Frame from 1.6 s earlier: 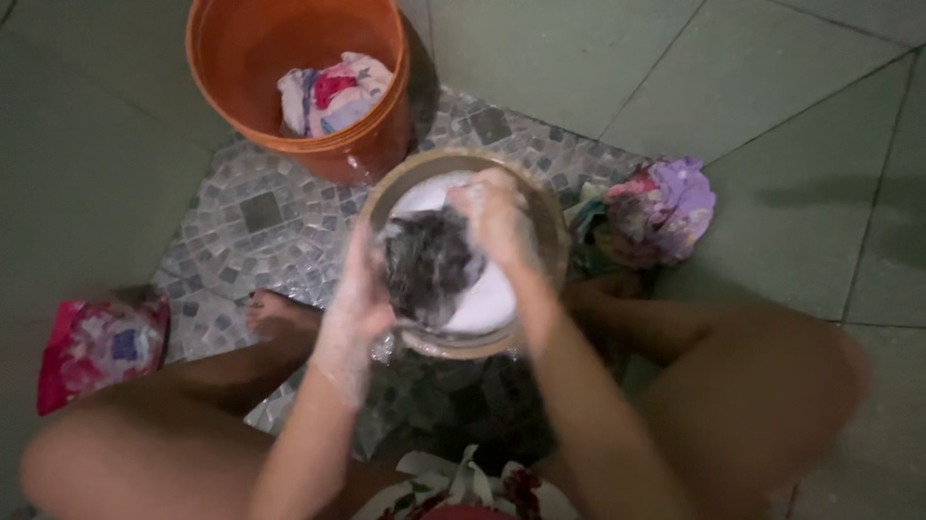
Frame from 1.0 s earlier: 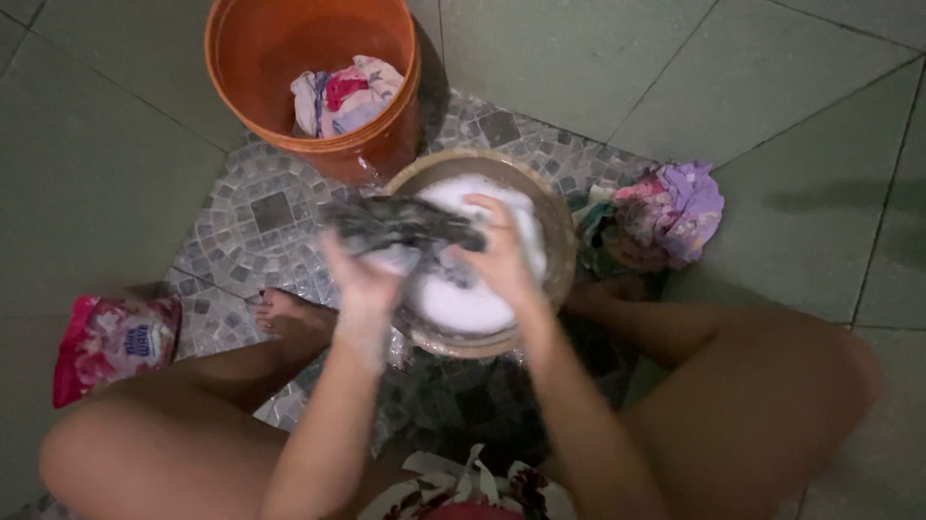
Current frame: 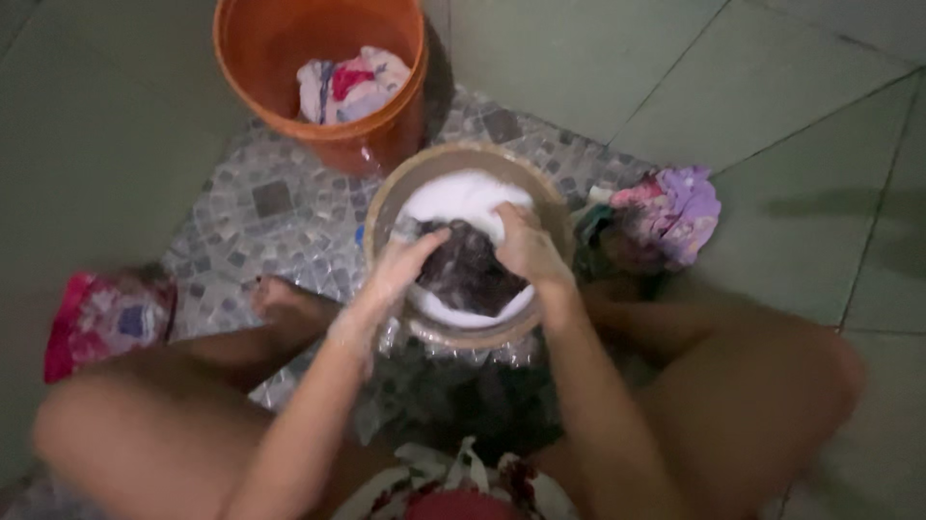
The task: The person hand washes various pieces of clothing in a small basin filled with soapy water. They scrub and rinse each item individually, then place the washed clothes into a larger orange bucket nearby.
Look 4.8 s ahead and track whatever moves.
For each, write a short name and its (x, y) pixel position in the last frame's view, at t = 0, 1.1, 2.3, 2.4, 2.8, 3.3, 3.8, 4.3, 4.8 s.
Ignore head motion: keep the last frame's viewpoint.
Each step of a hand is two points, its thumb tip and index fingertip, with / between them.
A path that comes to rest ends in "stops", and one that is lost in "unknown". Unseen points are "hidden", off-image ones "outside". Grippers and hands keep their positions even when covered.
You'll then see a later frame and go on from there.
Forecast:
black garment: (466, 269) (458, 240) (487, 284) (492, 277) (452, 263) (469, 265) (438, 252) (454, 246) (460, 232)
left hand: (443, 231)/(447, 223) (446, 232)/(465, 230) (479, 255)/(492, 274) (488, 249)/(498, 270) (409, 228)/(437, 231) (463, 232)/(467, 258) (397, 226)/(415, 218) (458, 227)/(469, 236) (400, 206)/(426, 199)
right hand: (491, 242)/(488, 213) (424, 250)/(426, 250) (487, 206)/(489, 212) (503, 210)/(502, 220) (482, 217)/(496, 230) (487, 278)/(489, 233) (455, 260)/(476, 215) (438, 241)/(449, 257) (534, 194)/(526, 176)

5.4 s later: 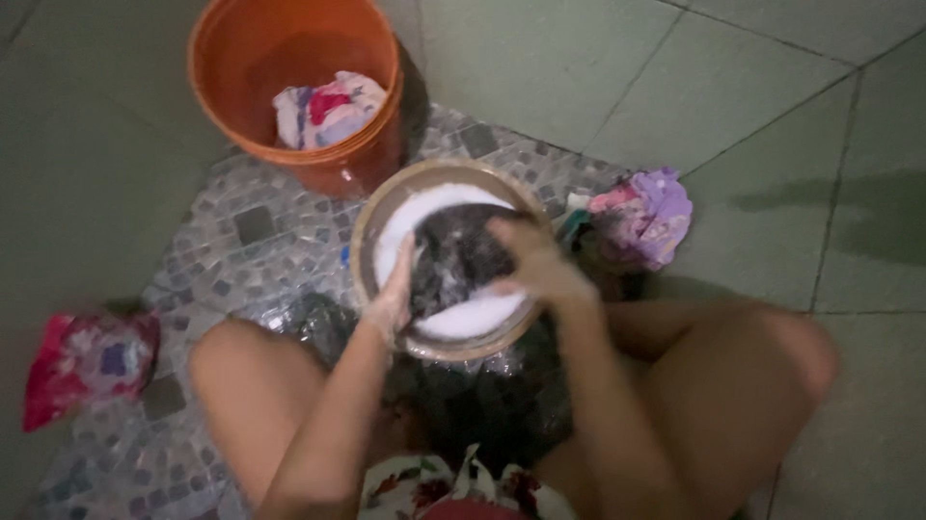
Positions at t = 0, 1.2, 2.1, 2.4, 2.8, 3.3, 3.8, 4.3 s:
black garment: (457, 257) (455, 270) (490, 271) (441, 266) (445, 256) (423, 259) (450, 262) (441, 250)
left hand: (406, 231)/(412, 244) (435, 250)/(455, 254) (432, 241)/(455, 235) (427, 259)/(442, 241) (394, 238)/(406, 240) (395, 231)/(409, 218) (429, 248)/(443, 235) (401, 256)/(408, 232)
right hand: (495, 293)/(495, 225) (459, 213)/(476, 224) (440, 250)/(432, 243) (401, 270)/(416, 282) (485, 229)/(481, 198) (401, 288)/(412, 246) (409, 263)/(422, 270) (524, 215)/(527, 220)

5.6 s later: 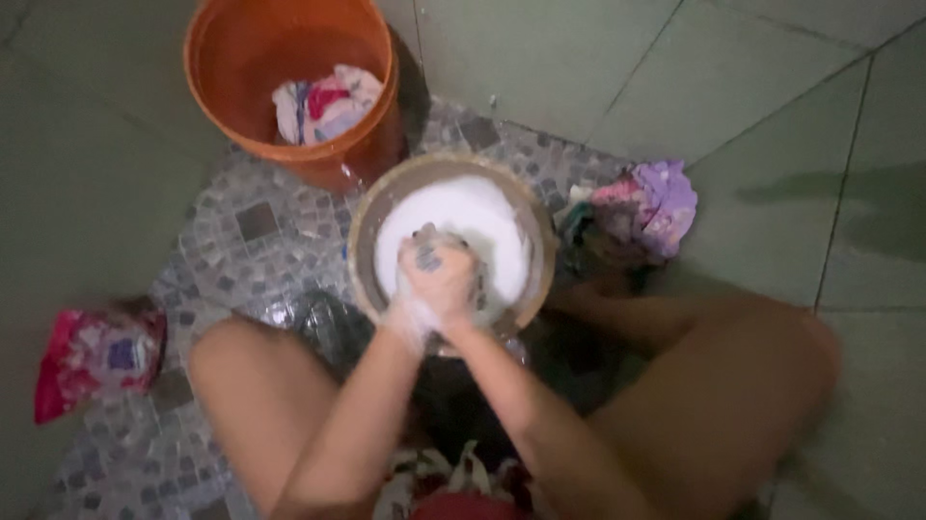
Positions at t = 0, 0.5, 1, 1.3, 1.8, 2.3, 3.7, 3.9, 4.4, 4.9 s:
black garment: (434, 253) (442, 231) (454, 252) (449, 250) (439, 244) (452, 217) (444, 263) (451, 284) (366, 173) (328, 103)
left hand: (427, 234)/(446, 245) (425, 247)/(391, 212) (447, 343)/(436, 295) (430, 342)/(420, 295) (470, 261)/(416, 213) (459, 219)/(437, 192) (514, 327)/(536, 300) (514, 331)/(533, 307) (484, 347)/(484, 323) (460, 335)/(458, 321)
right hand: (408, 250)/(424, 260) (483, 227)/(480, 207) (464, 274)/(460, 255) (471, 282)/(472, 268) (441, 195)/(437, 195) (489, 196)/(461, 188) (417, 249)/(422, 258) (407, 258)/(412, 269) (309, 105)/(329, 109) (456, 233)/(464, 220)

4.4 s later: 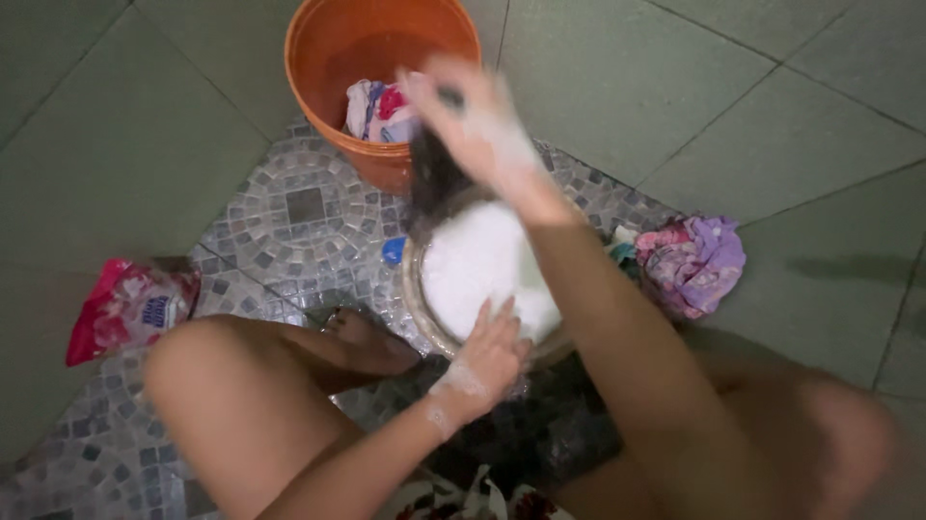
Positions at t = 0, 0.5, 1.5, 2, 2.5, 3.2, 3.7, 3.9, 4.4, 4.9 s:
black garment: (433, 170) (400, 98) stops
pink patterned garment: hidden hidden (531, 241) (524, 235) (495, 276) (499, 293) (493, 271) (487, 275) (469, 265) (480, 304)
left hand: (517, 365)/(520, 341) (491, 347)/(490, 333) (467, 255)/(469, 260) (445, 204)/(464, 211) (459, 236)/(501, 248) (483, 236)/(508, 246) (467, 242)/(488, 256) (479, 256)/(488, 255) (470, 238)/(490, 237) (480, 257)/(491, 270)
right hand: (410, 95)/(420, 103) (496, 245)/(504, 233) (565, 229)/(545, 230) (609, 203)/(597, 200) (512, 295)/(511, 237) (499, 228)/(523, 223) (544, 230)/(550, 228) (503, 290)/(509, 251) (457, 253)/(463, 241) (491, 245)/(494, 249)

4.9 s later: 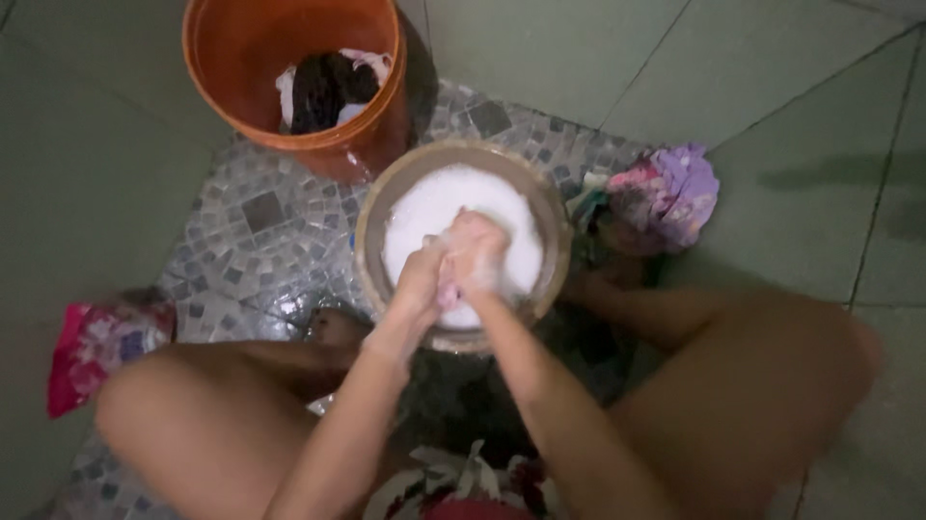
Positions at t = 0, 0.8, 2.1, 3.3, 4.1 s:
pink patterned garment: (450, 285) (407, 256) (434, 248) (450, 269) (451, 258)
left hand: (441, 237)/(457, 249) (399, 204)/(417, 204) (356, 221)/(408, 208) (435, 245)/(446, 250) (459, 233)/(460, 231)
right hand: (450, 223)/(455, 227) (382, 251)/(406, 239) (474, 252)/(482, 229) (468, 256)/(472, 223) (437, 234)/(444, 222)

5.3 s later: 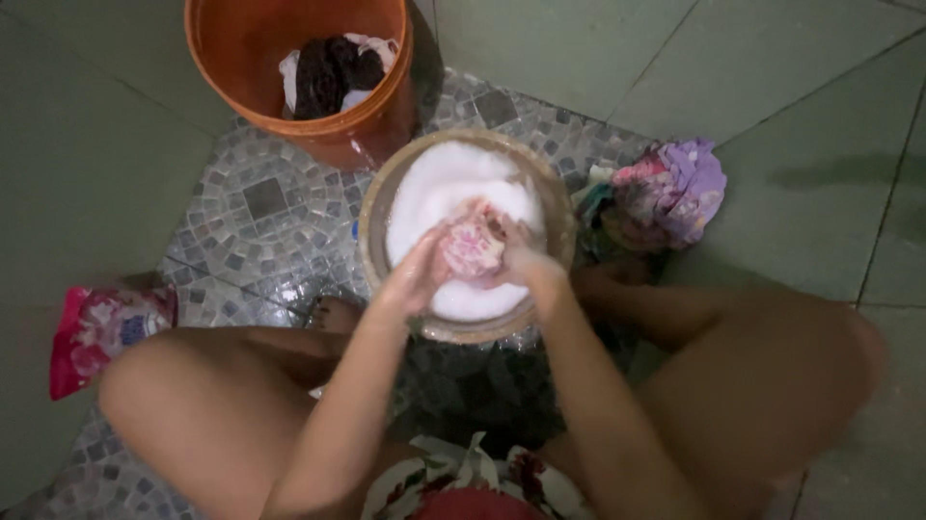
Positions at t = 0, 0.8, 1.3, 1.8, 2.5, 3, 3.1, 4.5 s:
pink patterned garment: (472, 248) (452, 252) (463, 244) (472, 254) (470, 277) (464, 270) (460, 258) (460, 262)
left hand: (434, 227)/(457, 225) (429, 222)/(447, 218) (411, 228)/(435, 242) (429, 217)/(456, 228) (446, 226)/(468, 222) (435, 226)/(450, 227) (430, 223)/(445, 224) (428, 231)/(449, 234)
right hand: (487, 274)/(488, 227) (413, 245)/(411, 243) (539, 203)/(541, 207) (493, 241)/(510, 194) (441, 213)/(450, 201) (473, 202)/(479, 202) (478, 206)/(487, 188) (488, 215)/(496, 195)

